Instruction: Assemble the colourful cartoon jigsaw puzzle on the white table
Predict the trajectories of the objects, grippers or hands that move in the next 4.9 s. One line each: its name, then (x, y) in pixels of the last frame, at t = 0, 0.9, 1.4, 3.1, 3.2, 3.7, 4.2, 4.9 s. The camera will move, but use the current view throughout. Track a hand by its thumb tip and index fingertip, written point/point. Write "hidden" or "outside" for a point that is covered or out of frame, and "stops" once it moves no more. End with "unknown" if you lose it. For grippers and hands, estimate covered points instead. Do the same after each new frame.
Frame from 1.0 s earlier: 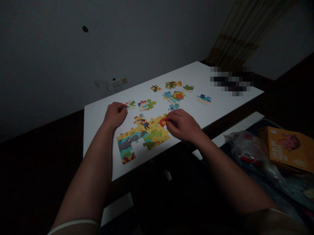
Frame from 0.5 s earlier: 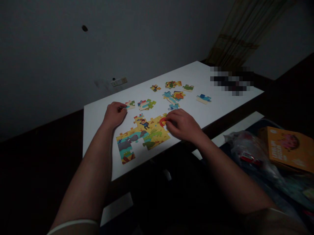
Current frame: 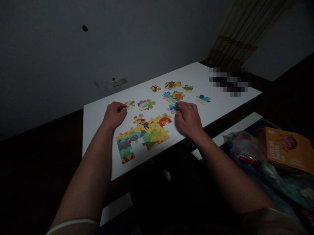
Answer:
light blue patterned puzzle piece: (174, 108) (177, 110) (179, 110) stops
blue puzzle piece with cream edge: (203, 99) (203, 99) (203, 99) (207, 97) (206, 97) (201, 98) (195, 99) (146, 117)
left hand: (125, 110)/(126, 107) (125, 109)/(127, 107) (125, 110)/(127, 108) (125, 110)/(128, 109) (125, 110)/(127, 109) (121, 109)/(121, 107) (133, 124)/(131, 116) (152, 139)/(144, 127)
right hand: (178, 112)/(171, 104) (177, 116)/(172, 108) (181, 112)/(179, 106) (199, 102)/(204, 95) (200, 101)/(202, 97) (196, 106)/(198, 94) (193, 102)/(192, 97) (147, 113)/(147, 110)

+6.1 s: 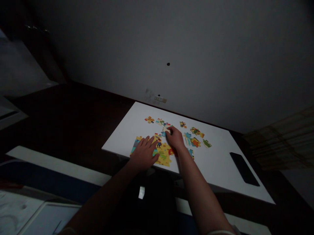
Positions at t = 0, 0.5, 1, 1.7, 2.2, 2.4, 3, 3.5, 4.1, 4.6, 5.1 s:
sky blue puzzle piece: (188, 136) (188, 135) (185, 135) (182, 134) (178, 130) (173, 131) (168, 137) (167, 137) stops
right hand: (166, 131)/(166, 130) (190, 133)/(187, 130) unknown

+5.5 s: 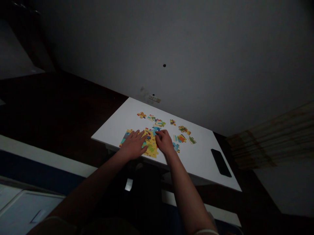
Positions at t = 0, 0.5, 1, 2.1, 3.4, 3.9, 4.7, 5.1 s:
pale blue and green puzzle piece: (176, 138) (176, 138) hidden (154, 128) (153, 128) (156, 127) (156, 128) (164, 139)
left hand: (147, 146)/(147, 136) (154, 147)/(154, 136) (159, 150)/(157, 139) (163, 153)/(160, 142) (159, 152)/(158, 143) stops
right hand: (157, 135)/(154, 133) (181, 138)/(178, 135) unknown

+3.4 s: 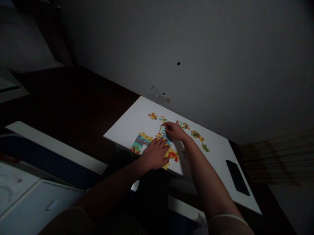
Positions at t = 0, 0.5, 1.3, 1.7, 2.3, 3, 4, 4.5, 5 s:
pale blue and green puzzle piece: (164, 131) (167, 130) (167, 130) (175, 143) (174, 143) (176, 145) (174, 144) (177, 143) (174, 139)
right hand: (166, 131)/(161, 126) (169, 128)/(167, 124) (171, 131)/(170, 127) (177, 143)/(176, 140) (175, 144)/(175, 142) (177, 146)/(177, 143) (175, 143)/(173, 139) (178, 140)/(178, 136) (175, 137)/(174, 135)

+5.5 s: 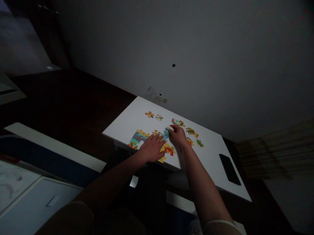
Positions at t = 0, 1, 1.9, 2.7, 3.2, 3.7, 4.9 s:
pale blue and green puzzle piece: (168, 131) (171, 130) (170, 137) (170, 139) (171, 142) (172, 142) (187, 149)
right hand: (168, 128)/(169, 128) (171, 133)/(173, 127) (174, 135)/(172, 133) (171, 137)/(172, 135) (173, 142)/(175, 140) (175, 141)/(176, 142) (193, 148)/(192, 149)

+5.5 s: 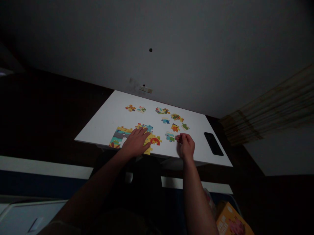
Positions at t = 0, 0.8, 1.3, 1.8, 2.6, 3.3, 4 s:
blue puzzle piece with cream edge: (165, 121) (165, 121) (166, 121) (163, 124) (149, 121) (150, 123) (148, 118)
right hand: (182, 134)/(180, 135) (177, 137)/(174, 135) (167, 125)/(164, 119) (165, 127)/(162, 122) (152, 120)/(149, 119) (151, 123)/(150, 121) (159, 113)/(158, 108)

